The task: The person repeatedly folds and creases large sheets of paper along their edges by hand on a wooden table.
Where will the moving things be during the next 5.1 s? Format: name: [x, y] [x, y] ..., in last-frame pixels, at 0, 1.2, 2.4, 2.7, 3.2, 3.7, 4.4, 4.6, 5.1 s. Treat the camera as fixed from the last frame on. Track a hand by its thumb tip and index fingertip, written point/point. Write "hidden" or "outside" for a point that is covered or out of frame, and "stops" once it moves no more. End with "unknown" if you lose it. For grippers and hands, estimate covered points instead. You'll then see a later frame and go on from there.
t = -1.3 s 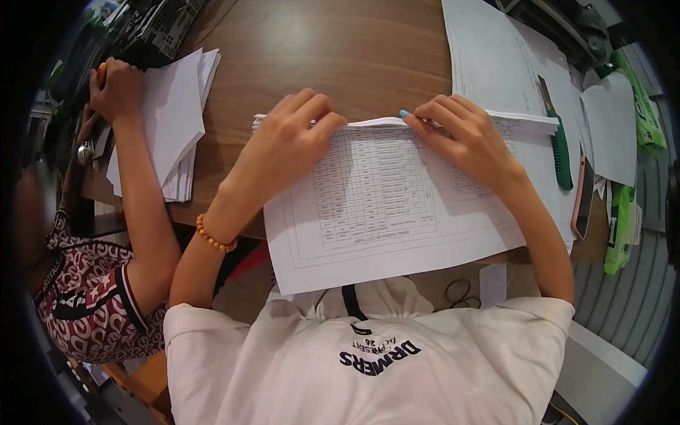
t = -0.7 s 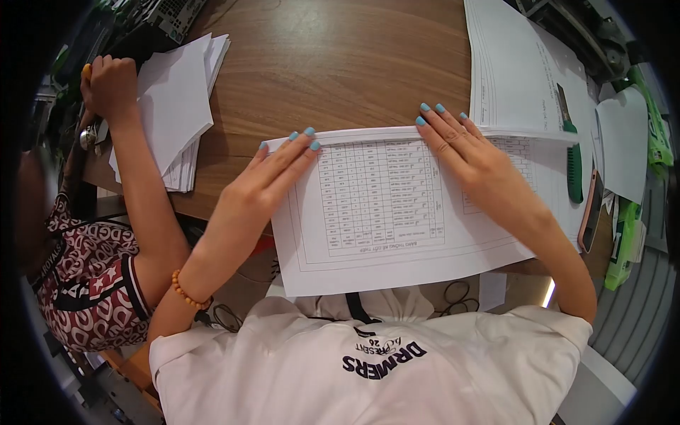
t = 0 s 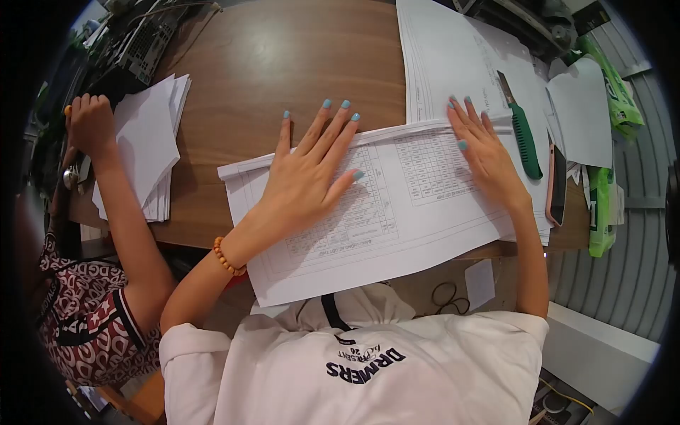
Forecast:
stack of large printed paper sheets: [388, 207] [340, 143] [352, 132] [352, 132] [358, 138] [371, 139] [398, 141] [414, 143] [415, 142]
left hand: [351, 170]/[353, 122] [305, 206]/[314, 194] [316, 183]/[301, 171] [303, 190]/[312, 169] [297, 202]/[315, 180] [403, 230]/[397, 174] [381, 214]/[406, 190] [382, 226]/[415, 193] [392, 218]/[413, 192]
right hand: [455, 144]/[450, 107] [400, 209]/[385, 187] [404, 179]/[418, 172] [410, 183]/[413, 174] [420, 188]/[405, 178] [424, 196]/[410, 183] [448, 196]/[432, 183] [457, 195]/[443, 179] [474, 189]/[467, 176]

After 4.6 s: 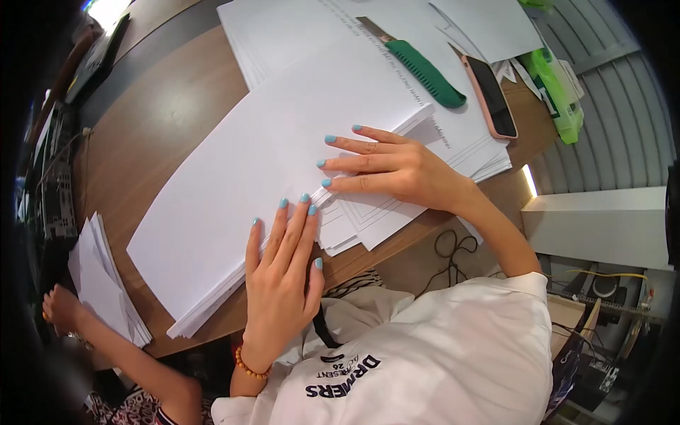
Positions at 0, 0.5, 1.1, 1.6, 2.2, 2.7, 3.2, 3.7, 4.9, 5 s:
stack of large printed paper sheets: [285, 165] [285, 163] [287, 154] [303, 146] [280, 161] [271, 121] [234, 118] [207, 160] [235, 143] [236, 154]
left hand: [302, 262]/[314, 214] [308, 249]/[312, 213] [337, 189]/[344, 172] [334, 187]/[341, 172] [330, 184]/[334, 169] [279, 120]/[276, 92] [238, 131]/[247, 85] [246, 126]/[251, 111] [255, 110]/[261, 86] [245, 124]/[248, 107]
right hand: [364, 187]/[335, 182] [382, 166]/[362, 161] [380, 161]/[367, 155] [403, 135]/[388, 119] [388, 152]/[378, 141] [368, 96]/[328, 63] [331, 85]/[356, 55] [296, 95]/[310, 74] [383, 67]/[385, 57] [408, 65]/[404, 56]

